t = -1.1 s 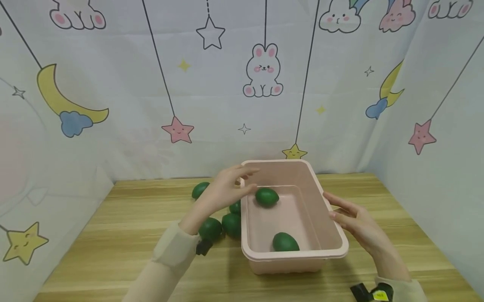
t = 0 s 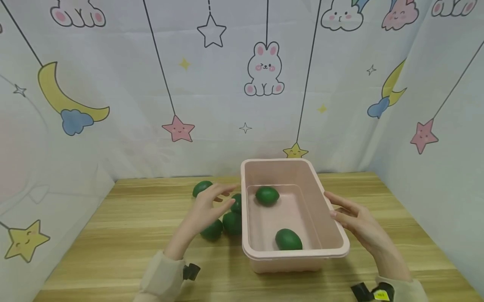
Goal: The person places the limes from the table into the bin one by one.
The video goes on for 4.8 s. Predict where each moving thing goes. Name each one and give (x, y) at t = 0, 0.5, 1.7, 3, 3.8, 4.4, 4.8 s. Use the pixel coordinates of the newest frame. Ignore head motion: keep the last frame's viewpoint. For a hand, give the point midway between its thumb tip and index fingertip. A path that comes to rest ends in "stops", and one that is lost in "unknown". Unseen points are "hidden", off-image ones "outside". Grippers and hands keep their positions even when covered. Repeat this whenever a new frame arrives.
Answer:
left hand: (232, 193) (226, 201) (215, 211) (216, 223) stops

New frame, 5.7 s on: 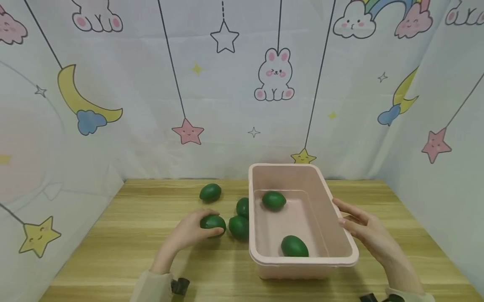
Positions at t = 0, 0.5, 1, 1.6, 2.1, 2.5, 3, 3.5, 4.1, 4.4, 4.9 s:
green lime: (213, 225) (214, 220) (217, 210) (222, 203) (228, 197) (234, 195) (241, 192) (248, 187) (260, 179) (269, 180) (283, 182)
left hand: (218, 219) (219, 214) (221, 205) (227, 198) (234, 193) (239, 191) (246, 190) (253, 184) (264, 178) (273, 179) (286, 181)

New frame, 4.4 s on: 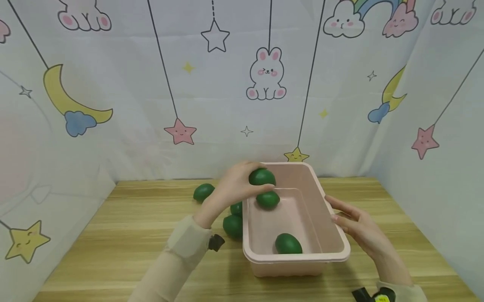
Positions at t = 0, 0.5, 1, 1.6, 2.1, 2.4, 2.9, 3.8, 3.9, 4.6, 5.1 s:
green lime: (262, 179) (276, 180) (284, 184) (292, 194) (295, 204) (293, 206) (288, 209) (264, 218) stops
left hand: (266, 178) (279, 180) (287, 186) (292, 196) (296, 205) (295, 207) (291, 209) (282, 202) (281, 200) (275, 194) (264, 188)

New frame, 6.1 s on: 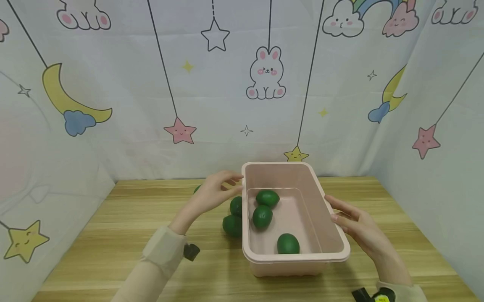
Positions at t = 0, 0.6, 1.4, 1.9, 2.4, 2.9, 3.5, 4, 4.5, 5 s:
green lime: (200, 190) (200, 190) (200, 190) (200, 190) (200, 190) (200, 190) (209, 192) stops
left hand: (240, 183) (235, 180) (223, 172) (219, 172) (214, 175) (211, 177) (209, 183) (209, 186) stops

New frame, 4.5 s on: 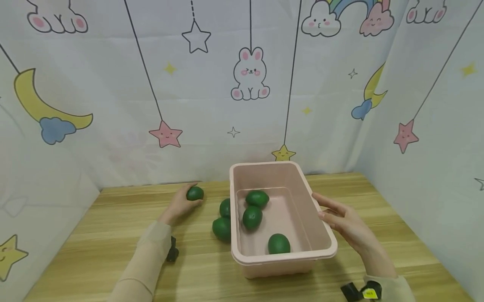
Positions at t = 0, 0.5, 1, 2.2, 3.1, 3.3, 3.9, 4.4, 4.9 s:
green lime: (194, 194) (194, 194) (194, 193) (197, 189) (204, 188) (206, 188) (210, 188) (215, 186) (222, 181)
left hand: (196, 190) (195, 191) (196, 191) (200, 186) (206, 184) (207, 184) (213, 185) (218, 183) (226, 178)

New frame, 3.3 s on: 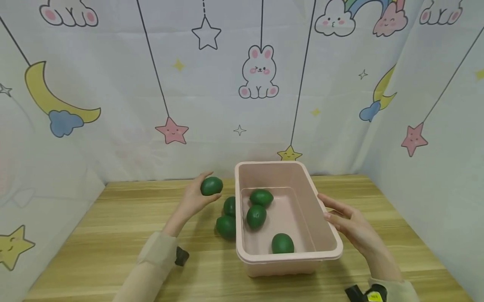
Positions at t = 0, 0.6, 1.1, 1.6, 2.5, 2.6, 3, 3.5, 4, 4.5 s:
green lime: (212, 186) (216, 186) (221, 184) (229, 180) (248, 178) (250, 178) (263, 178) (275, 179) (291, 186) (298, 198)
left hand: (213, 182) (219, 183) (224, 181) (232, 176) (252, 176) (255, 176) (268, 177) (279, 178) (293, 188) (299, 201)

